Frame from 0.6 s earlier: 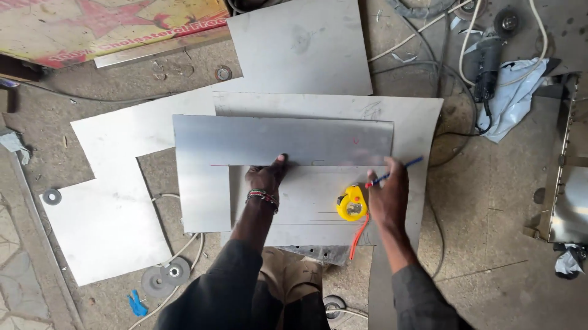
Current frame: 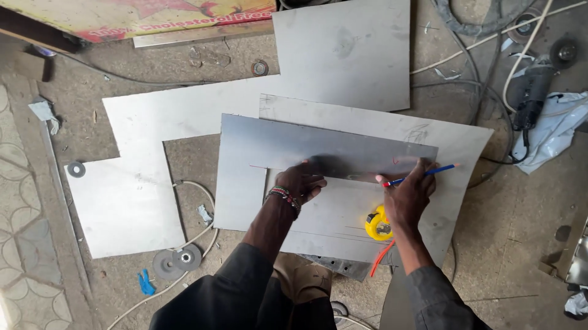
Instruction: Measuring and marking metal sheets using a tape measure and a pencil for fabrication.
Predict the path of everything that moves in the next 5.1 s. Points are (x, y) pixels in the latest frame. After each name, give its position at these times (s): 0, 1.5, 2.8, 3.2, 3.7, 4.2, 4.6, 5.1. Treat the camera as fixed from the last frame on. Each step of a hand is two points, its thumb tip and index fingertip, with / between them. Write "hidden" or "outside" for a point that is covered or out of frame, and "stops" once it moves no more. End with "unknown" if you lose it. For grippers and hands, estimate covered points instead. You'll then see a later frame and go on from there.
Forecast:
blue pencil with red end: (421, 174) (451, 163) (454, 159) (451, 165) stops
left hand: (308, 161)/(311, 174) (271, 133)/(258, 119) (272, 131)/(260, 112) (274, 129)/(262, 111) (272, 129)/(262, 110) (267, 126)/(261, 126) (267, 126)/(259, 125) (271, 131)/(259, 111)
right hand: (379, 178)/(422, 160) (400, 162)/(440, 146) (410, 159)/(441, 142) (409, 162)/(444, 146) stops

